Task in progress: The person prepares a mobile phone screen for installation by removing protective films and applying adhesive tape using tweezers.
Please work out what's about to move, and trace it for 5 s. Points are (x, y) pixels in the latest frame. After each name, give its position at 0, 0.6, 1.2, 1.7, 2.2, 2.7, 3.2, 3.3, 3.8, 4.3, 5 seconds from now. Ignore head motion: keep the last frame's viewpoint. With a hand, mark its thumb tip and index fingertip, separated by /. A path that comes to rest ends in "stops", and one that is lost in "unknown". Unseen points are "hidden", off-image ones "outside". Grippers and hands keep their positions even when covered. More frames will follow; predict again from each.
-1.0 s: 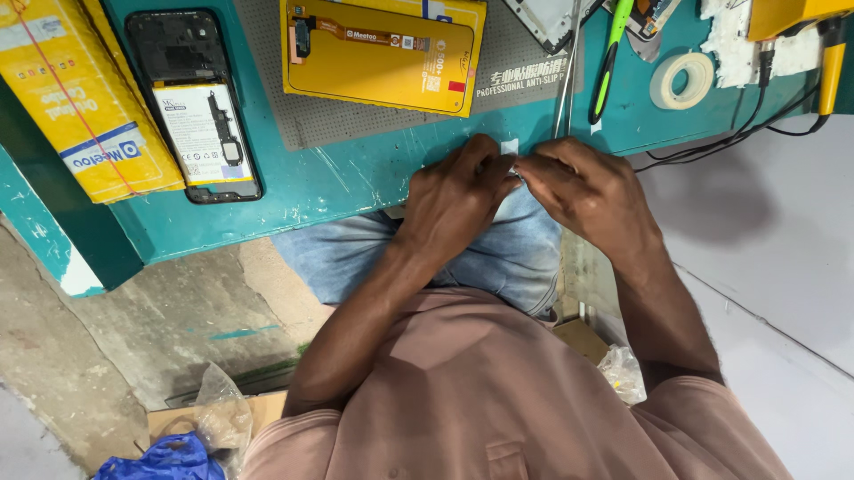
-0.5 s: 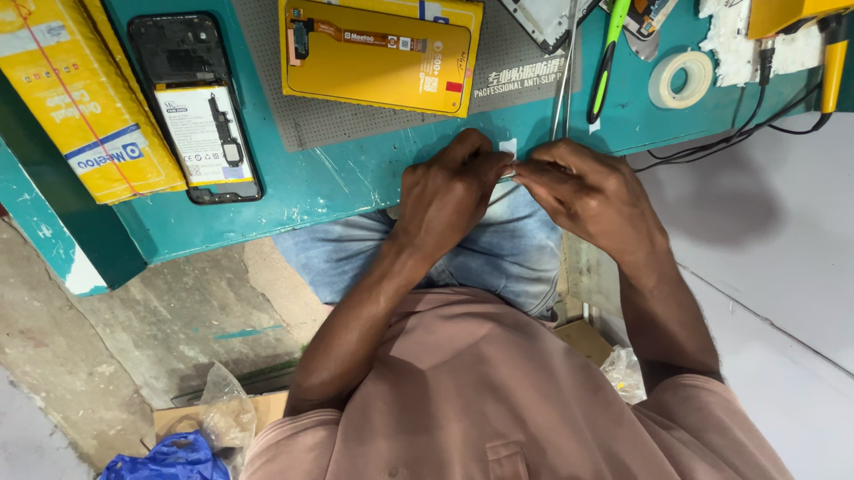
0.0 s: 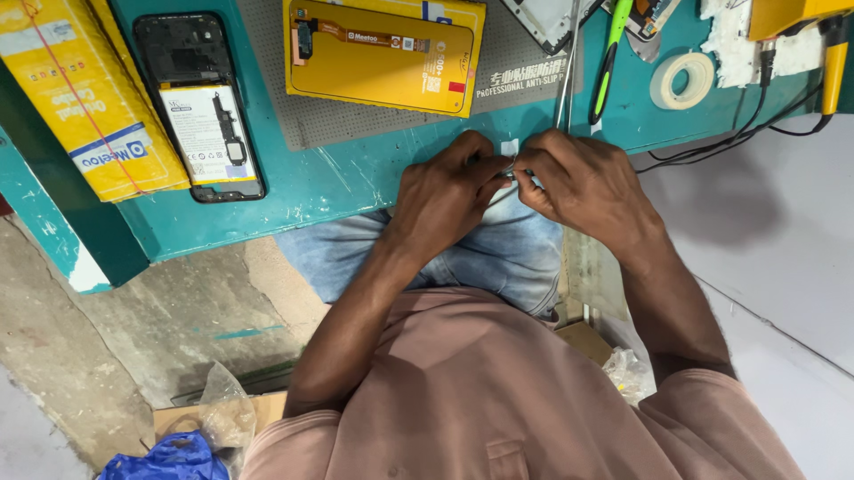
small white adhesive tape strip: (511, 161) (516, 149) (515, 177) (512, 198) (496, 214) (488, 222) (478, 229) (477, 229) (482, 224) (466, 225) (475, 232)
left hand: (504, 183)/(507, 165) (504, 156)/(504, 152) (509, 178)/(502, 168) (471, 209)/(464, 191) (477, 217)/(473, 206) (477, 223)/(471, 209) (470, 226)/(465, 217) (468, 223)/(462, 216) (472, 228)/(462, 219) (453, 221)/(448, 214) (452, 236)/(449, 225)
right hand: (519, 168)/(532, 166) (521, 147)/(533, 141) (518, 191)/(528, 165) (520, 203)/(518, 192) (503, 217)/(502, 200) (492, 230)/(496, 211) (484, 233)/(491, 215) (482, 232)/(488, 214) (487, 228)/(493, 209) (476, 224)/(478, 210) (484, 233)/(481, 216)

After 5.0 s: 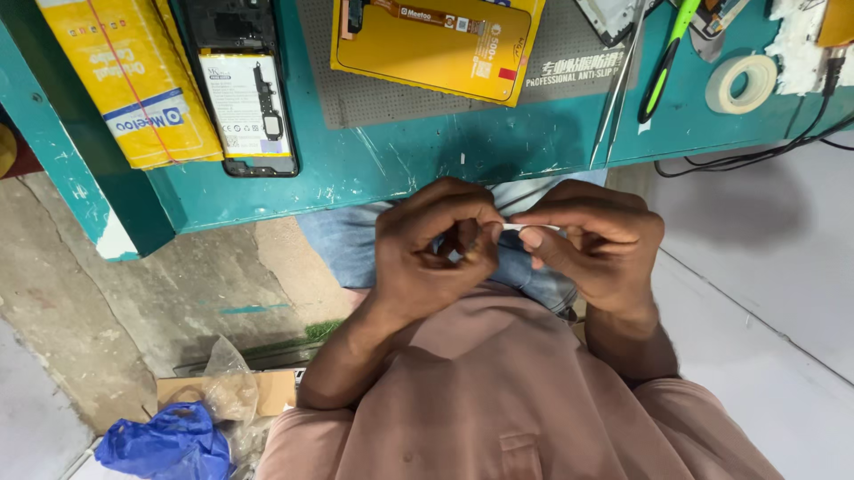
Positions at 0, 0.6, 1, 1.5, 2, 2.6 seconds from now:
small white adhesive tape strip: (518, 227) (520, 202) (540, 150) (534, 160) (542, 146) hidden
yellow phone screen with flex cable: (432, 43) (432, 43) (432, 43) (447, 36) (454, 39) (465, 93)
left hand: (494, 229)/(495, 217) (492, 214)/(495, 204) (441, 112)/(449, 77) (433, 92)/outside (450, 99)/outside (517, 114)/(436, 78)
right hand: (526, 229)/(525, 211) (529, 208)/(518, 194) (546, 155)/(544, 147) (544, 159)/(540, 142) (551, 150)/(545, 133) (506, 186)/(505, 167)

